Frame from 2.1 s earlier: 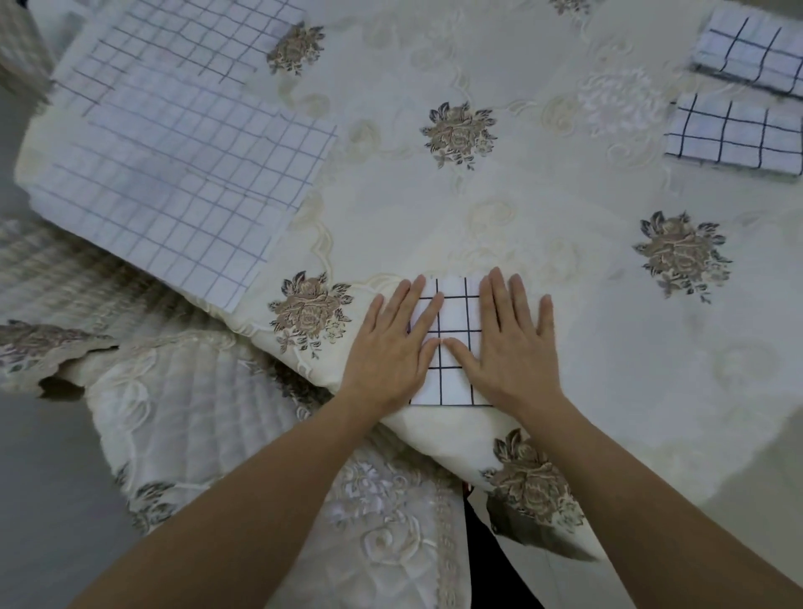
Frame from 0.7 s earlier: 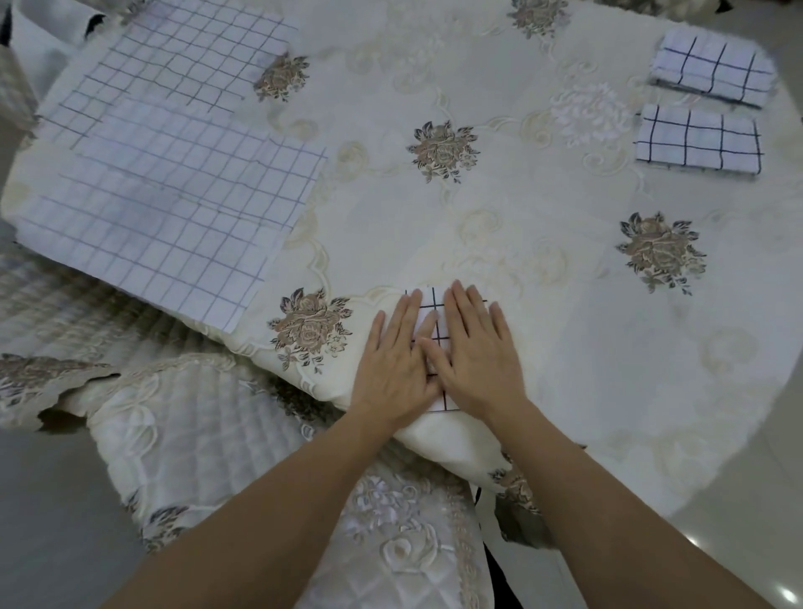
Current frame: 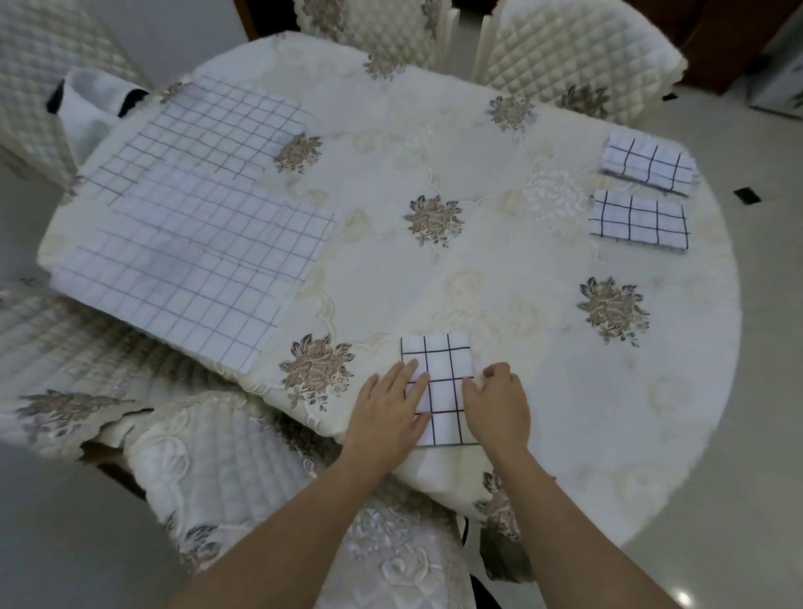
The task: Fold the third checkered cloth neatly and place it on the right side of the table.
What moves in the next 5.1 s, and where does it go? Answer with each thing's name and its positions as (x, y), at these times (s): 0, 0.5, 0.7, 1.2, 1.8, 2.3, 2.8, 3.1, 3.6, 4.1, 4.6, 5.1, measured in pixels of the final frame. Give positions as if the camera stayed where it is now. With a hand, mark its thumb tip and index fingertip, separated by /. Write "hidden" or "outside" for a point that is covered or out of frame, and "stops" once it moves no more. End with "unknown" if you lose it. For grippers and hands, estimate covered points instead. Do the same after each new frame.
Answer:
folded white checkered cloth: (440, 389) (442, 385) (452, 375) (509, 348) (688, 469) outside outside outside outside outside (699, 213) (650, 277)
left hand: (427, 413)/(422, 376) (424, 395)/(416, 360) (411, 355)/(407, 344) (465, 311)/(460, 344) (655, 397)/(632, 429) (785, 495)/(752, 523) outside outside outside outside (678, 200)/(691, 220) (636, 284)/(663, 287)
right hand: (472, 379)/(488, 377) (459, 371)/(469, 382) (475, 355)/(469, 360) (550, 330)/(531, 351) (773, 479)/(736, 502) outside outside outside outside outside (727, 173)/(726, 195) (658, 236)/(673, 247)

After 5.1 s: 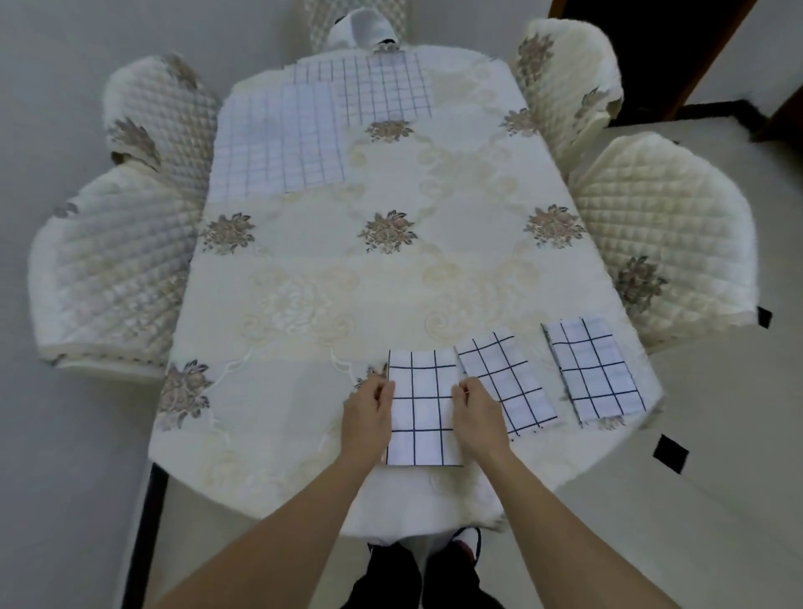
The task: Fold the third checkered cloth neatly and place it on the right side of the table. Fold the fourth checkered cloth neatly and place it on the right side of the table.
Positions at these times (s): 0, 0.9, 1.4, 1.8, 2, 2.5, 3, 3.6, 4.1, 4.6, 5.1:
left hand: (388, 385)/(389, 404) (380, 377)/(380, 389) (343, 336)/(338, 336) (275, 282)/(262, 255) (232, 306)/(212, 280) (108, 491)/(85, 472) outside outside outside outside outside
right hand: (459, 386)/(456, 405) (450, 382)/(450, 392) (430, 333)/(434, 332) (335, 277)/(340, 244) (292, 293)/(292, 254) (172, 447)/(151, 394) outside outside outside outside outside/(1, 127)

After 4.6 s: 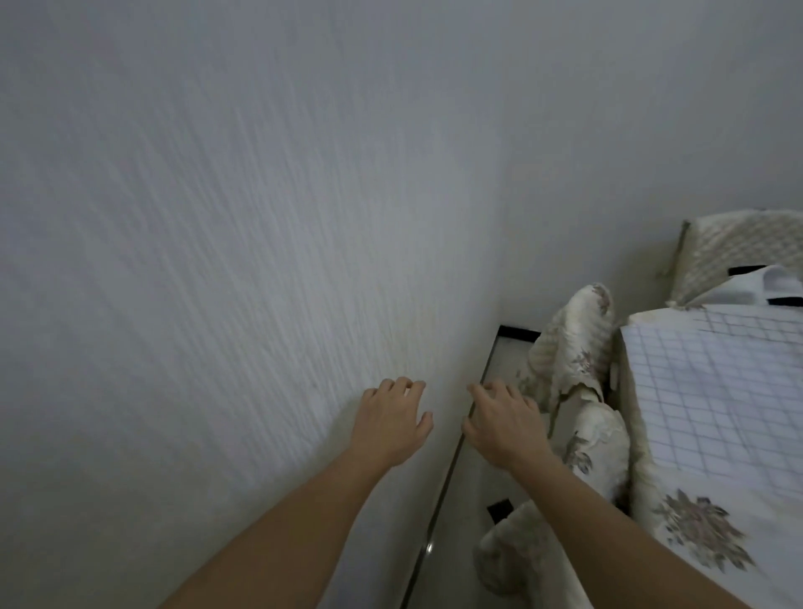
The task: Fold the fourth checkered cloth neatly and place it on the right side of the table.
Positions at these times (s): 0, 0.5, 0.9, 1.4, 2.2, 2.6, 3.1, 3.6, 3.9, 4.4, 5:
white checkered cloth: (728, 402) (728, 402) (728, 402) (728, 402) (728, 402) (728, 402) (728, 402) (722, 388) (704, 379) (684, 368) (697, 399)
left hand: (430, 411)/(418, 386) (489, 350)/(484, 332) (530, 317)/(527, 307) (595, 283)/(596, 276) (660, 341)/(682, 345) (622, 354)/(668, 360) (638, 346)/(668, 357) (651, 331)/(654, 351) (645, 318)/(648, 345) (657, 322)/(644, 317) (724, 348)/(712, 353)
right hand: (464, 416)/(471, 389) (519, 361)/(531, 348) (555, 333)/(568, 322) (613, 305)/(627, 306) (676, 368)/(704, 378) (632, 381)/(688, 393) (632, 414)/(675, 409) (667, 417)/(670, 425) (655, 408)/(659, 408) (676, 390)/(668, 407) (757, 441)/(753, 453)

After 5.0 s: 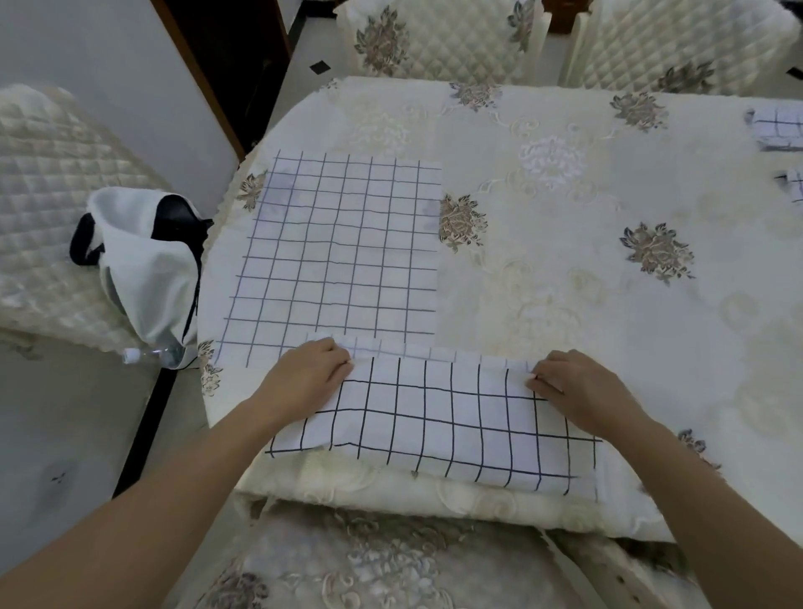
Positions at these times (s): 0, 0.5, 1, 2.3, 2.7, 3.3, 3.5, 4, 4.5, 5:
left hand: (347, 364)/(340, 375) (353, 346)/(345, 342) (403, 453)/(406, 400) (348, 480)/(347, 426) (314, 446)/(308, 401) (278, 433)/(272, 394) (271, 433)/(268, 395) (311, 410)/(306, 385) (364, 405)/(362, 359) (413, 413)/(418, 368)
right hand: (532, 383)/(543, 390) (530, 374)/(537, 376) (511, 399)/(515, 374) (408, 456)/(428, 397) (369, 461)/(375, 406) (343, 458)/(352, 403) (343, 459)/(352, 402) (377, 433)/(392, 381) (451, 413)/(470, 366) (421, 415)/(446, 377)

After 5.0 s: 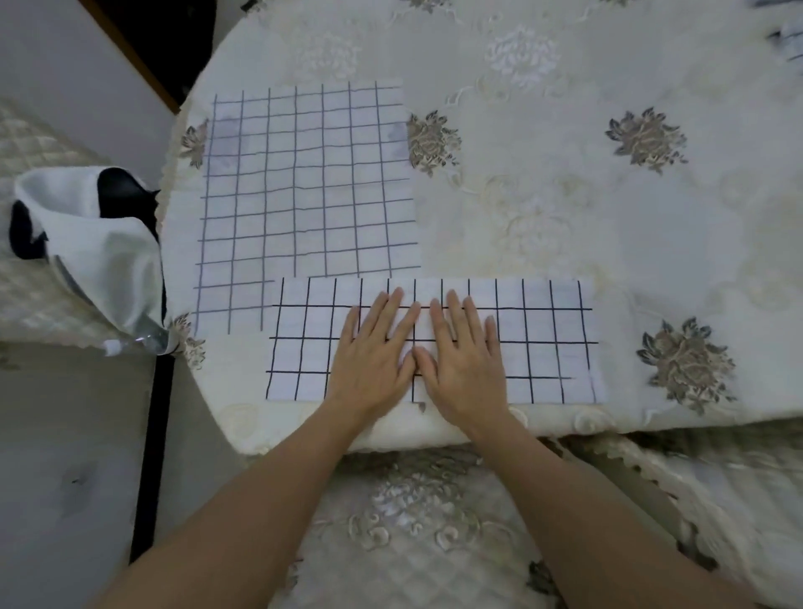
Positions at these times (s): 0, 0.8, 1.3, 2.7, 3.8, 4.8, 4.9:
white checkered cloth: (433, 342) (433, 342) (438, 340) (527, 368) (450, 364) (467, 372) (466, 372)
left hand: (413, 350)/(410, 303) (478, 317)/(479, 289) (584, 335)/(609, 335) (623, 262)/(640, 268) (371, 374)/(380, 373) (410, 407)/(410, 372) (409, 405)/(408, 372)
right hand: (421, 350)/(441, 308) (592, 338)/(617, 310) (587, 360)/(614, 363) (687, 323)/(672, 323) (401, 437)/(417, 435) (550, 401)/(587, 382) (550, 412)/(569, 377)

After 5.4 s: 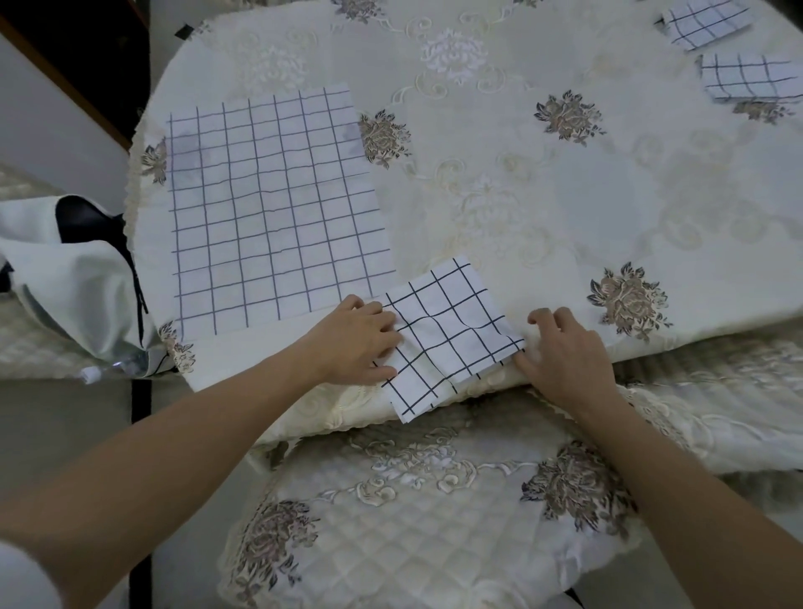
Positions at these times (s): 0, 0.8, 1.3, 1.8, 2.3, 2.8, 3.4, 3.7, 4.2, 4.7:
white checkered cloth: (445, 337) (454, 332) (462, 333) (452, 332) (464, 325) (463, 322) (469, 322) stops
left hand: (396, 369)/(382, 351) (427, 361)/(426, 317) (455, 298)/(456, 267) (470, 241)/(459, 237) (462, 238)/(460, 230) (462, 234)/(459, 234) (437, 307)/(421, 272) (445, 333)/(416, 296) (473, 324)/(432, 288) (471, 331)/(429, 291)
right hand: (527, 351)/(539, 329) (529, 341)/(533, 321) (544, 322)/(550, 310) (553, 304)/(564, 302) (553, 281)/(556, 278) (547, 270)/(553, 278) (512, 277)/(520, 266) (462, 295)/(454, 264) (450, 295)/(446, 251) (457, 293)/(464, 242)

